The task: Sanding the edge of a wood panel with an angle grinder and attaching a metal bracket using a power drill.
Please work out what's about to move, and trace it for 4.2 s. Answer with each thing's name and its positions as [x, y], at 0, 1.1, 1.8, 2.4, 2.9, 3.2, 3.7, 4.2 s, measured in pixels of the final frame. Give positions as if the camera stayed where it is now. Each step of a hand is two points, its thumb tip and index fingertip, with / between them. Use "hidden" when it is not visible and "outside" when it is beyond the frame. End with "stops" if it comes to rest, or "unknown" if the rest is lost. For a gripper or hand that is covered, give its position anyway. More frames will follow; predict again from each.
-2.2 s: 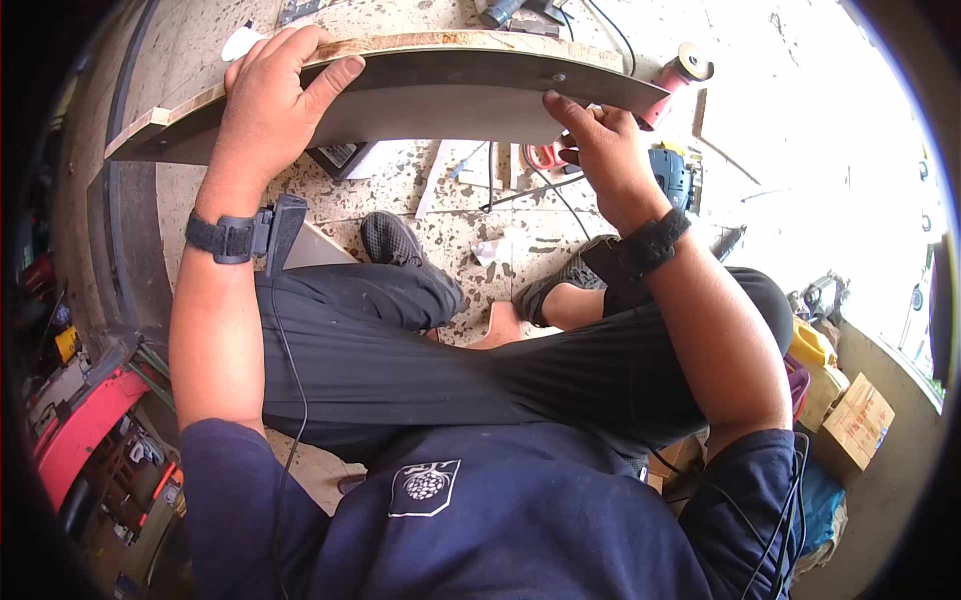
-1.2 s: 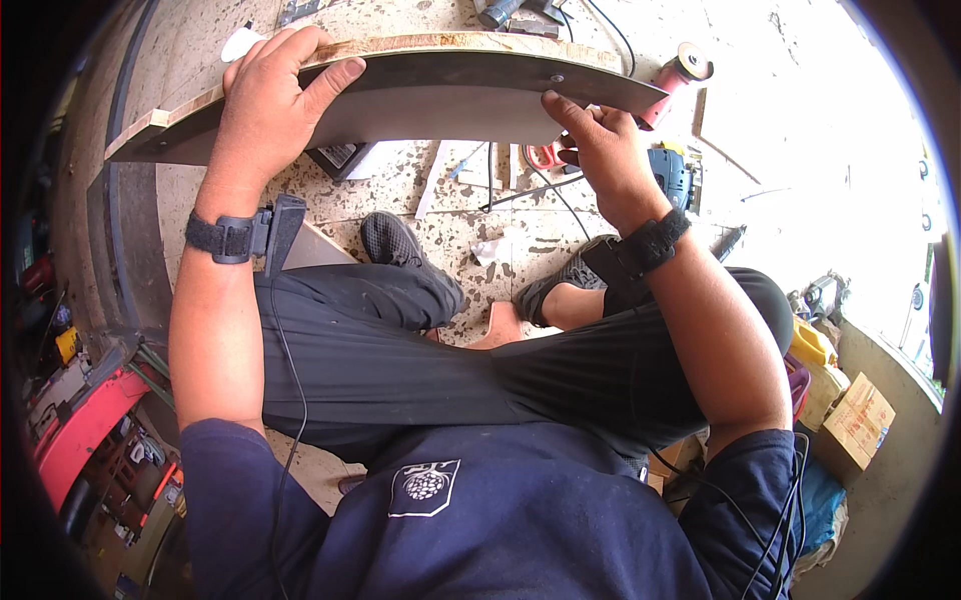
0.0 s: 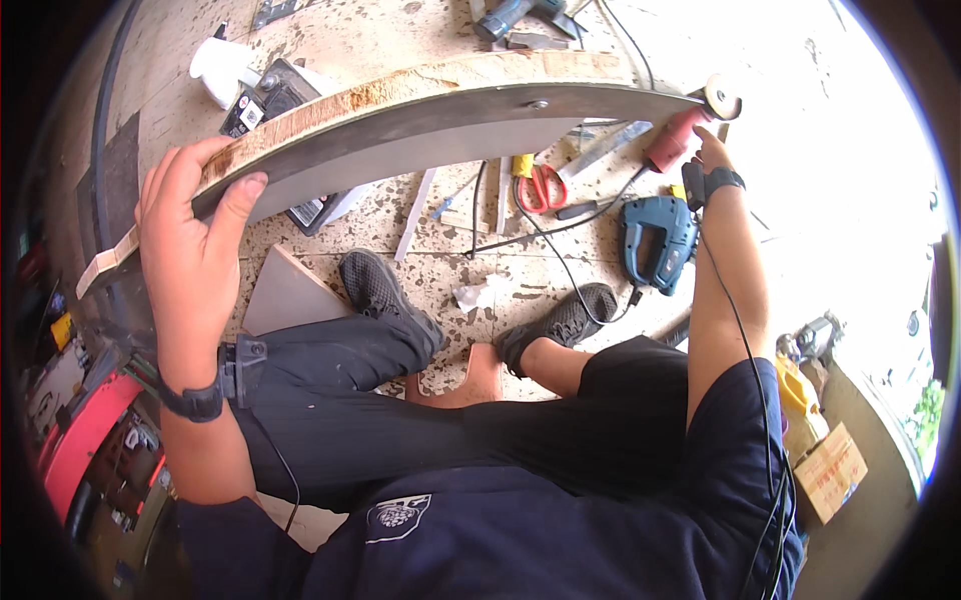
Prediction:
grey laminated wood panel with dark edge strip: [375, 138] [278, 195] [318, 150] [174, 266] [176, 259] [176, 265] [281, 201] hidden
red angle grinder: [686, 129] [904, 157] [524, 169] [420, 59] [398, 70] [354, 124] [796, 247] [658, 186]
left hand: [253, 178]/[225, 147] [248, 170]/[215, 127] [318, 200]/[290, 130] [333, 203]/[298, 143] [341, 204]/[291, 144] [323, 204]/[272, 148] [256, 175]/[224, 159] unknown
right hand: [690, 121]/[689, 127] [888, 175]/[839, 108] unknown

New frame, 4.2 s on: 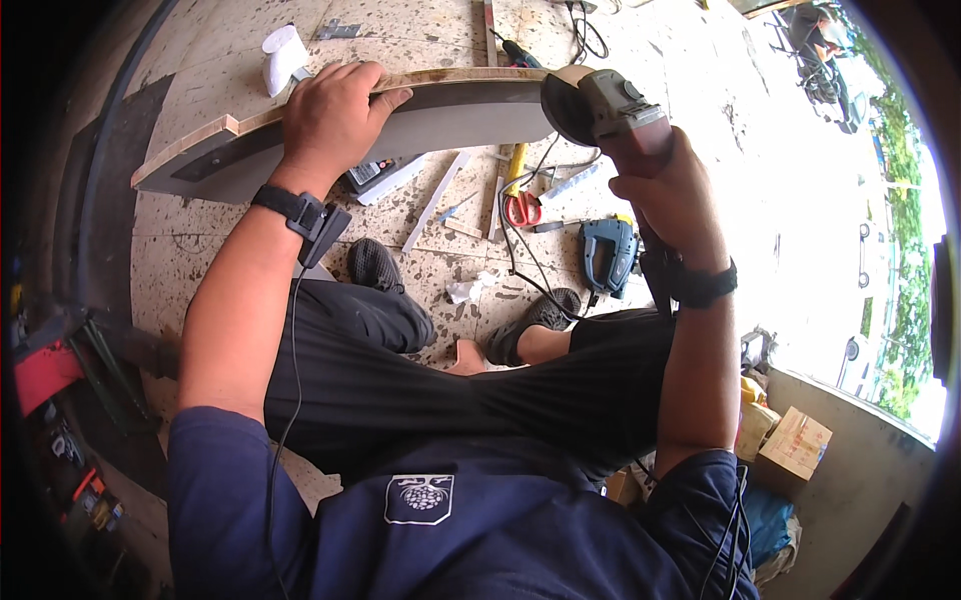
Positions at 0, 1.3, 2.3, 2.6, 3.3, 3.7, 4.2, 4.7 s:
red angle grinder: [634, 135] [638, 128] [660, 140] [638, 132] [647, 134] [666, 135] [671, 139] [657, 136]
right hand: [618, 177]/[641, 146] [636, 173]/[647, 141] [652, 182]/[657, 142] [631, 177]/[642, 143] [644, 180]/[652, 140] [653, 180]/[660, 140] [662, 178]/[670, 145] [651, 180]/[658, 142]

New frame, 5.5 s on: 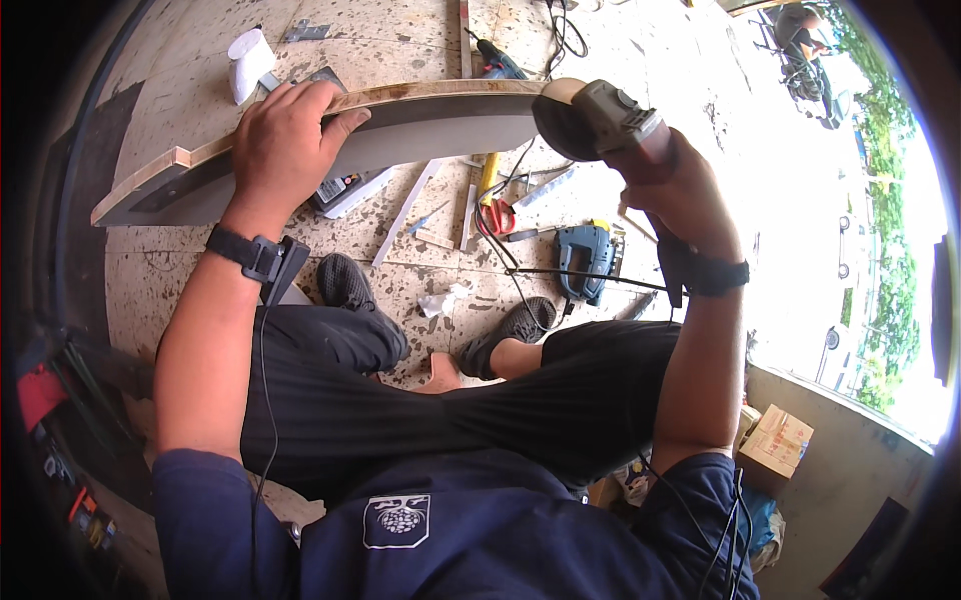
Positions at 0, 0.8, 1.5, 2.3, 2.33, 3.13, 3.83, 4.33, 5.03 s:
grey laminated wood panel with dark edge strip: [380, 130] [377, 130] [380, 130] [356, 132] [354, 131] [352, 135] [345, 138] [352, 131] [343, 133]
red angle grinder: [635, 142] [646, 140] [616, 132] [596, 118] [595, 117] [556, 110] [591, 108] [689, 136] [582, 115]
left hand: [359, 110]/[331, 98] [355, 112]/[328, 98] [357, 112]/[328, 98] [319, 123]/[297, 100] [321, 122]/[298, 100] [325, 122]/[301, 100] [322, 123]/[303, 96] [287, 132]/[262, 114] [290, 129]/[266, 116]
right hand: [627, 191]/[635, 151] [646, 193]/[646, 142] [619, 186]/[615, 133] [599, 169]/[605, 127] [597, 170]/[602, 128] [567, 172]/[568, 116] [590, 171]/[581, 106] [675, 192]/[677, 145] [584, 171]/[588, 124]

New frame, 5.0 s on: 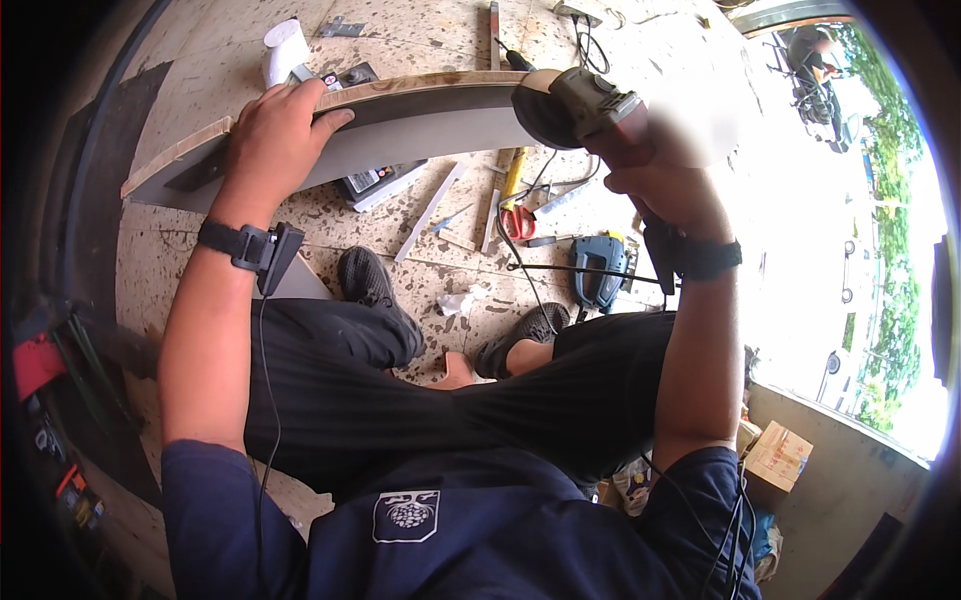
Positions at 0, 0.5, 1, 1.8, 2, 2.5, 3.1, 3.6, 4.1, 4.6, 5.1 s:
grey laminated wood panel with dark edge strip: [390, 123] [389, 124] [384, 125] [380, 127] [380, 126] [379, 126] [378, 126] [379, 126] [381, 127] [376, 130] [363, 134]
red angle grinder: [616, 127] [579, 113] [575, 108] [551, 106] [582, 105] [584, 105] [579, 99] [558, 95] [548, 96] [649, 112] [583, 105]
right hand: [615, 179]/[619, 136] [586, 172]/[585, 117] [578, 162]/[576, 116] [564, 160]/[563, 117] [586, 163]/[576, 108] [589, 155]/[578, 108] [583, 149]/[573, 107] [564, 151]/[554, 106] [568, 152]/[553, 106] [653, 166]/[645, 113] [592, 162]/[581, 109]

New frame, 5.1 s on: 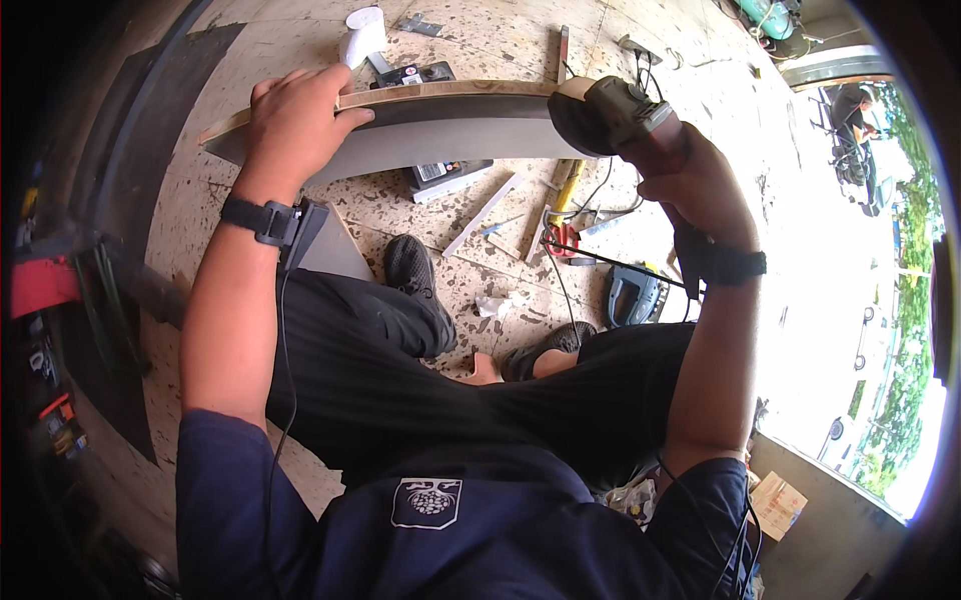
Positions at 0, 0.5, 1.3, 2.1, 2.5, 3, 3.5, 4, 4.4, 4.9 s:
grey laminated wood panel with dark edge strip: [447, 124] [438, 124] [428, 126] [429, 126] [426, 123] [421, 125] [398, 135] [396, 136] [422, 125] [425, 123]
red angle grinder: [647, 135] [608, 122] [552, 109] [561, 102] [582, 102] [541, 94] [501, 91] [499, 92] [594, 99] [566, 93]
left hand: [361, 111]/[339, 94] [357, 111]/[339, 90] [351, 113]/[340, 90] [335, 114]/[333, 79] [304, 128]/[305, 85] stops
right hand: [649, 188]/[644, 139] [613, 179]/[604, 124] [573, 169]/[564, 117] [575, 162]/[560, 113] [588, 160]/[574, 106] [557, 151]/[536, 102] [533, 154]/[510, 104] [533, 155]/[507, 101] [602, 156]/[585, 107] [576, 153]/[555, 104]

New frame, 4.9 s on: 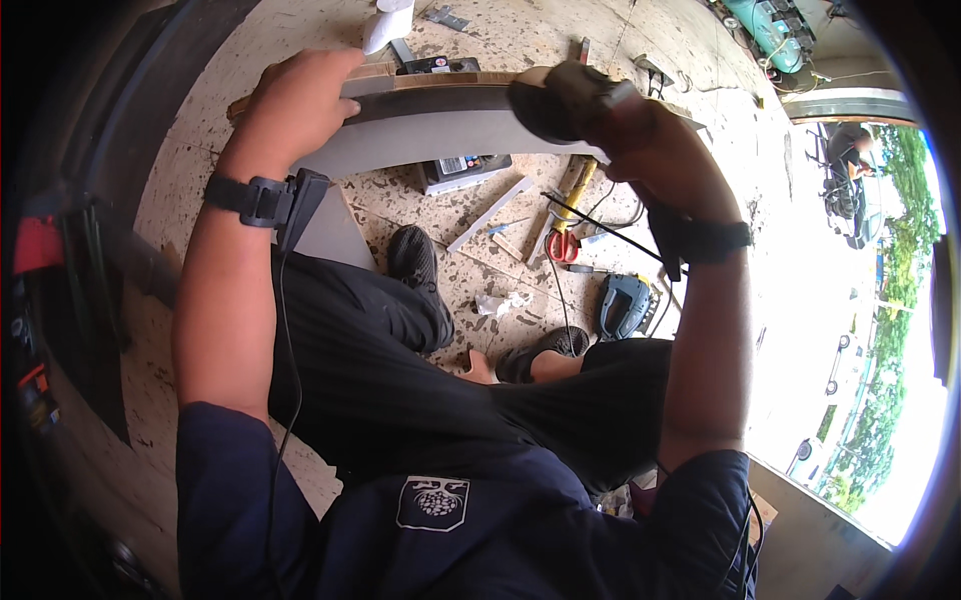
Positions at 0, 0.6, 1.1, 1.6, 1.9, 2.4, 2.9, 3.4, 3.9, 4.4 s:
grey laminated wood panel with dark edge strip: [463, 118] [460, 119] [446, 126] [454, 116] [442, 123] [454, 117] [467, 110] [492, 102] [403, 122] [442, 150]
red angle grinder: [610, 112] [601, 110] [569, 103] [637, 123] [566, 108] [644, 125] [762, 174] [765, 248] [778, 293] [770, 276]
left hand: [343, 106]/[349, 64] [342, 100]/[351, 57] [339, 102]/[347, 57] [337, 104]/[346, 57] [336, 105]/[344, 56] [331, 103]/[339, 55] [337, 95]/[334, 48] [426, 40]/[369, 28] [331, 62]/[291, 86] [357, 102]/[335, 110]
right hand: [612, 169]/[596, 120] [607, 169]/[595, 124] [582, 159]/[572, 119] [634, 176]/[621, 125] [575, 163]/[564, 121] [638, 171]/[630, 133] [755, 181]/[746, 179] [800, 238]/[782, 221] [807, 277]/[800, 260] [796, 253]/[785, 242]

